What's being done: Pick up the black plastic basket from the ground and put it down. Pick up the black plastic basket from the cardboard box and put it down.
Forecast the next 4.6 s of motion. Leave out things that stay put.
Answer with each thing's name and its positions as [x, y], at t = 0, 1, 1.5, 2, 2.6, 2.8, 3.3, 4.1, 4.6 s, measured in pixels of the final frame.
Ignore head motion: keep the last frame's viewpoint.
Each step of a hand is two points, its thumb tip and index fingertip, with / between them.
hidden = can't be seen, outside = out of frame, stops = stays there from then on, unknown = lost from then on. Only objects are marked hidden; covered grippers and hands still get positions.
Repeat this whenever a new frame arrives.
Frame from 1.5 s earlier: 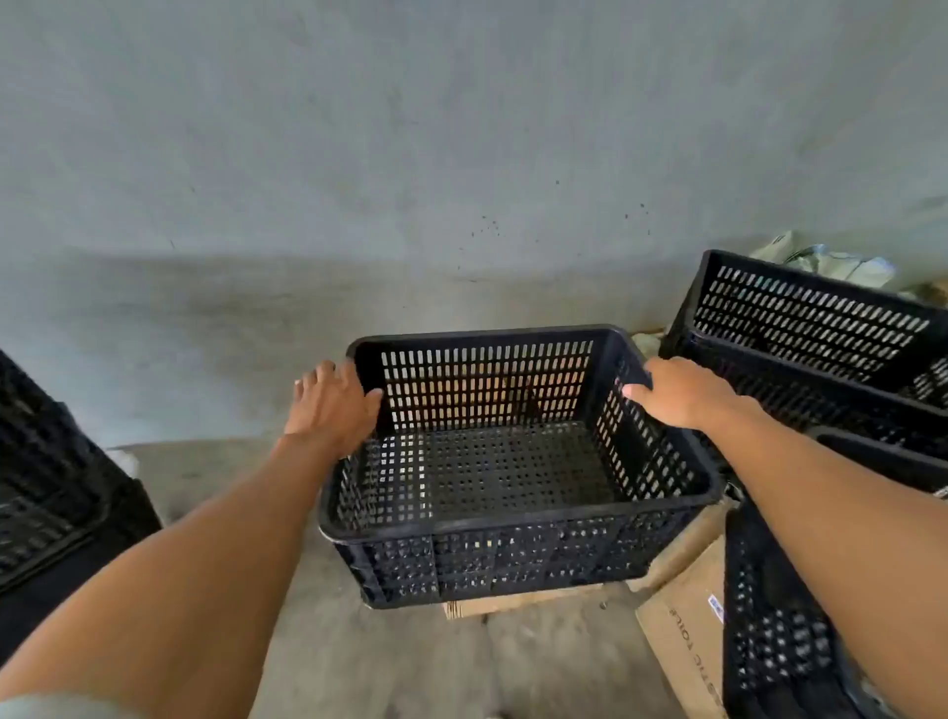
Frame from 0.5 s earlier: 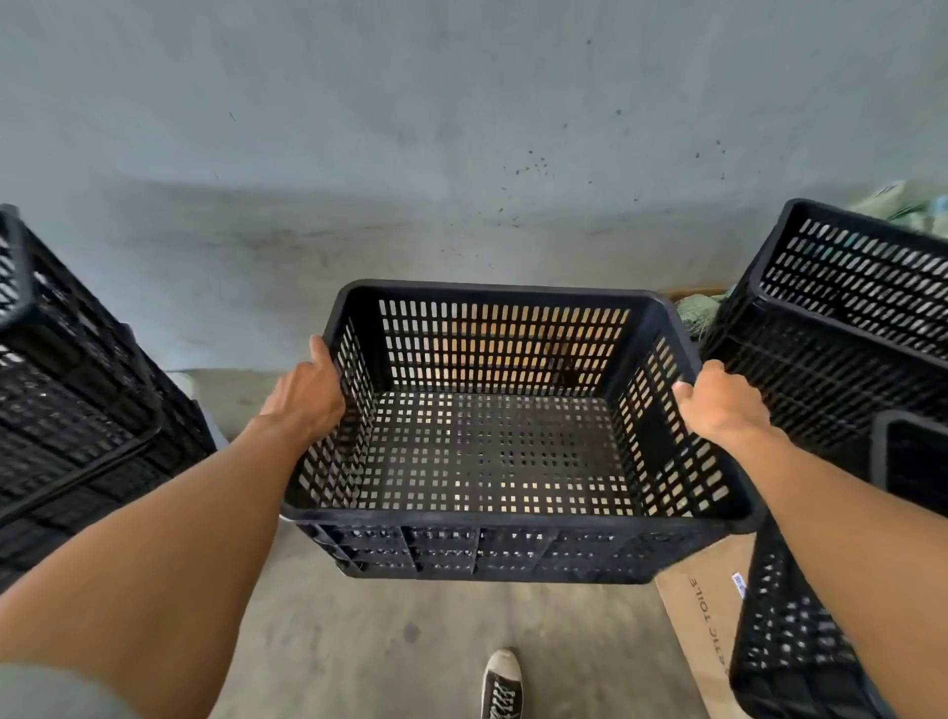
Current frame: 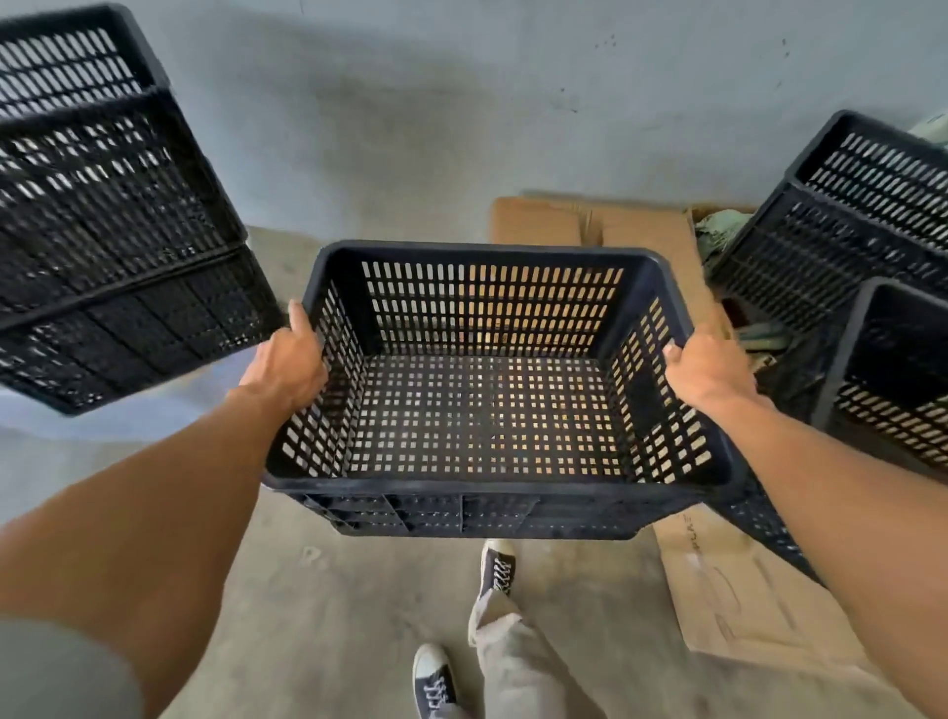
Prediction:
black perforated plastic basket: [496, 388] [458, 505] [461, 497] [474, 509] stops
black perforated plastic basket: [867, 415] [867, 415] [867, 415] [867, 415] [867, 415] [867, 415] [867, 415] outside outside
left hand: [316, 348]/[293, 313] [372, 513]/[361, 477] [371, 515]/[364, 480] [417, 486]/[404, 466] [515, 296]/[504, 270] [706, 260]/[685, 227] outside [847, 371]/[862, 318] [833, 375]/[853, 320]
right hand: [674, 344]/[703, 340] [553, 502]/[565, 503] [553, 500]/[565, 503] [541, 477]/[560, 468] [772, 370]/[805, 367] outside outside outside outside

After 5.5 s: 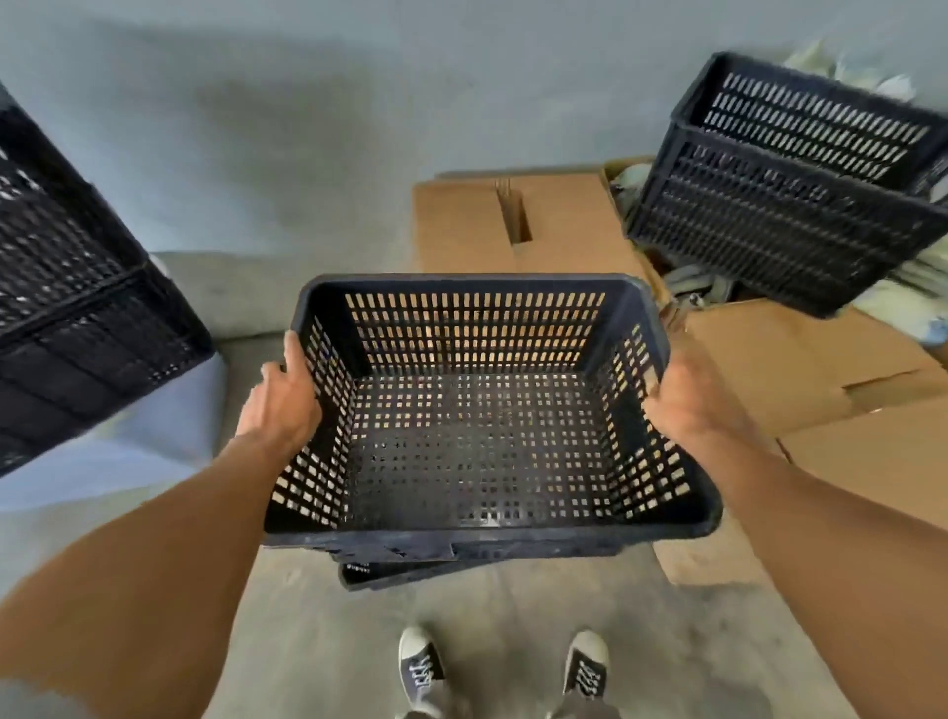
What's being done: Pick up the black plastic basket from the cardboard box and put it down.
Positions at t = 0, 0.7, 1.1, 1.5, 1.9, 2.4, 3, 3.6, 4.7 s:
black perforated plastic basket: [486, 418] [429, 452] [445, 453] [434, 464] [432, 469] [433, 470] [427, 472] [437, 552] [437, 552]
left hand: [303, 401]/[287, 331] [304, 470]/[291, 420] unknown
right hand: [648, 393]/[664, 364] [540, 417]/[550, 406] [544, 422]/[554, 411] [538, 430]/[547, 419] [540, 436]/[548, 427] [542, 442]/[552, 427] [532, 446]/[550, 413] [531, 420]/[560, 382] outside

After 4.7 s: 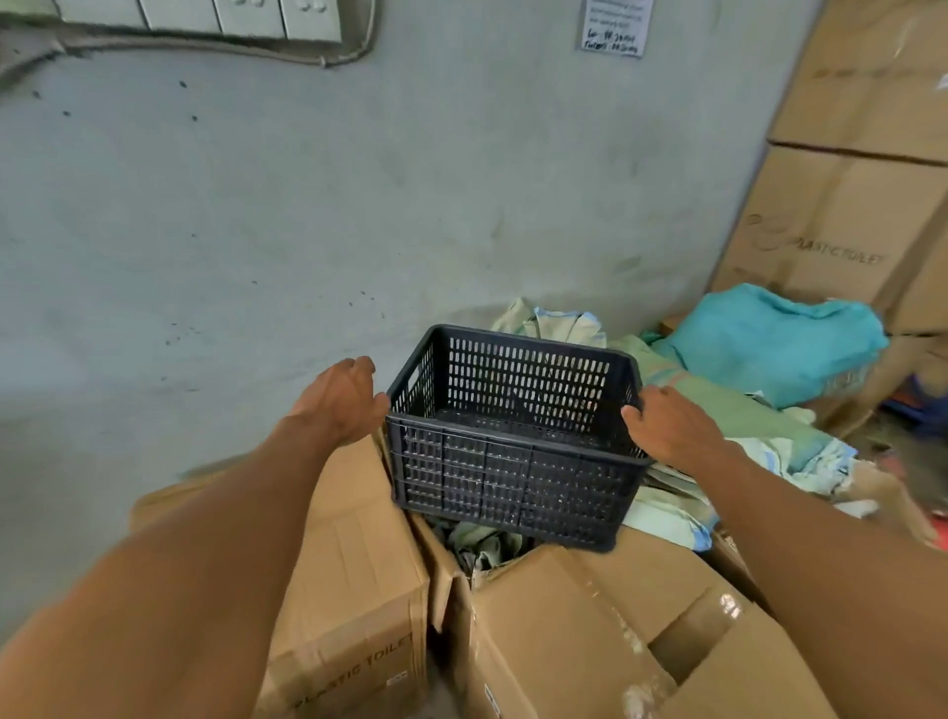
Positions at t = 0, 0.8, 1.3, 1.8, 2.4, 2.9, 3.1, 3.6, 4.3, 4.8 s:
black perforated plastic basket: [515, 436] [523, 449] [512, 448] [442, 531] outside outside outside outside outside outside
left hand: [379, 392]/[365, 370] [421, 360]/[421, 342] [394, 360]/[391, 342] [200, 502]/[195, 471] outside outside outside outside outside outside
right hand: [627, 404]/[641, 408] [630, 410]/[639, 401] [640, 400]/[647, 394] [623, 437]/[633, 425] [333, 662]/[359, 651] outside outside outside outside outside

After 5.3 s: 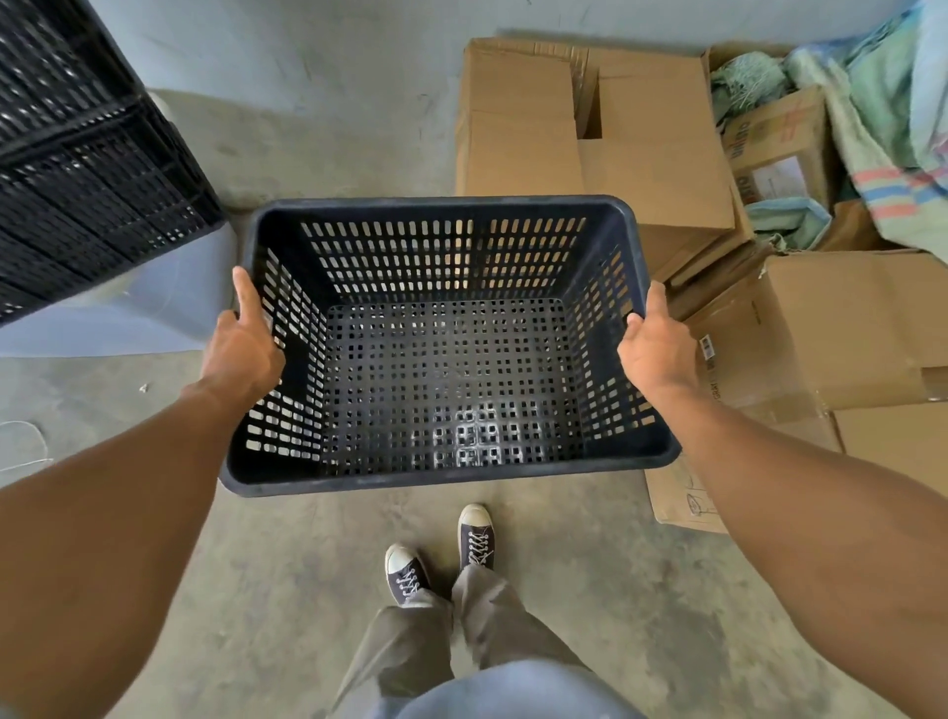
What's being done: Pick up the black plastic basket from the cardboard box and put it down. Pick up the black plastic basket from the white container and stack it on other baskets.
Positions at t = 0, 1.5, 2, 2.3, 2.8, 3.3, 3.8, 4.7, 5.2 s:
black perforated plastic basket: [447, 348] [453, 351] [446, 474] stops
black perforated plastic basket: [52, 67] [52, 67] [52, 67] [52, 67] [52, 67] [52, 67] [52, 67] outside outside
left hand: [265, 344]/[236, 270] [270, 377]/[241, 296] [269, 325]/[219, 270] outside outside outside outside outside outside
right hand: [638, 318]/[660, 285] [617, 328]/[660, 275] [603, 315]/[655, 260] [405, 164]/[449, 110] outside outside outside outside outside

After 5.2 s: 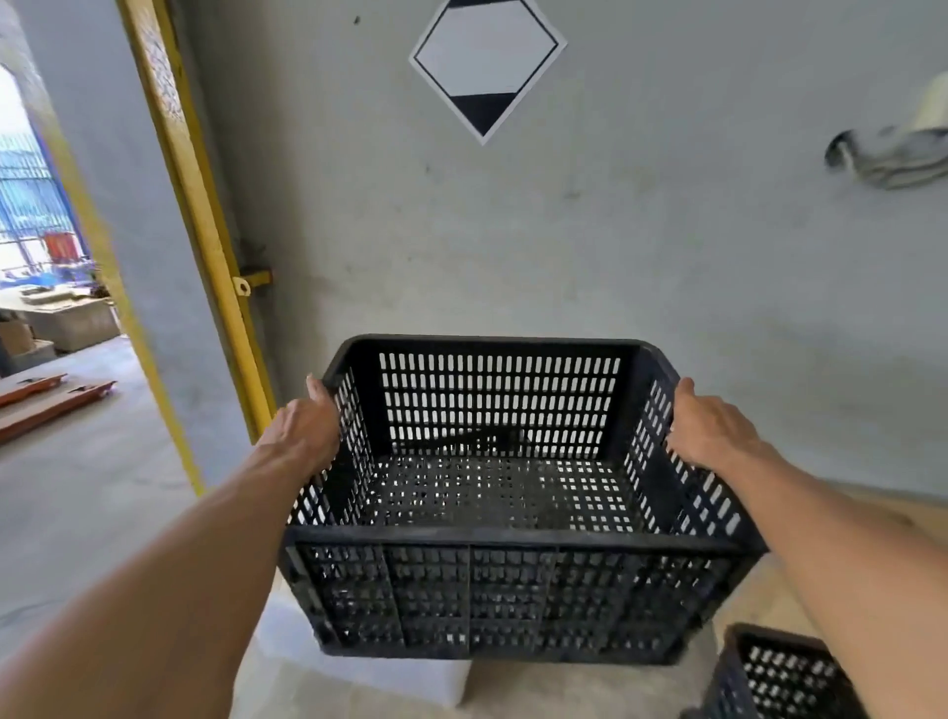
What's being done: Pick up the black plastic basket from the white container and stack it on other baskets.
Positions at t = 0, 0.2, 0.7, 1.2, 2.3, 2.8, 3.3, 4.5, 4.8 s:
black perforated plastic basket: [507, 497] [555, 542] [790, 627] outside outside outside outside outside outside
left hand: [312, 417]/[314, 385] [336, 441]/[342, 436] [550, 448]/[539, 446] [815, 621]/[772, 590] [848, 635]/[806, 598] [848, 651]/[816, 621] [863, 651]/[834, 599] [853, 667]/[814, 608] [862, 675]/[825, 611]
right hand: [682, 426]/[693, 373] [801, 479]/[803, 408] outside outside outside outside outside outside outside

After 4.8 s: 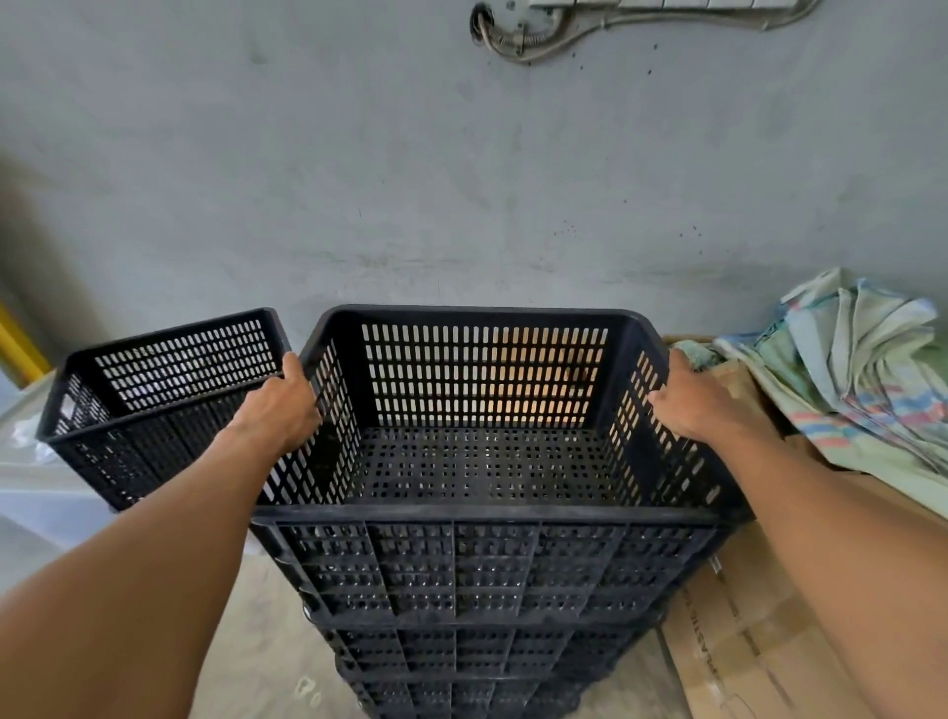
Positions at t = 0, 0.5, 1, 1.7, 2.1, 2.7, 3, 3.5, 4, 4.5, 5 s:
black perforated plastic basket: [166, 403] [166, 403] [166, 403] [166, 403] [166, 403] [186, 370] [181, 364] [144, 315] outside outside [248, 18]
left hand: [303, 401]/[298, 370] [272, 328]/[245, 321] [6, 326]/[4, 339] outside [69, 352]/[54, 357] [79, 398]/[58, 373] [78, 372]/[62, 361] [8, 324]/[16, 302] outside outside outside
right hand: [656, 389]/[674, 350] [540, 318]/[572, 290] [232, 291]/[269, 273] [156, 321]/[191, 311] [227, 321]/[252, 314] [280, 345]/[291, 337] [284, 346]/[289, 338] [274, 296]/[282, 285] [245, 229]/[255, 191] [265, 16]/outside [718, 14]/outside

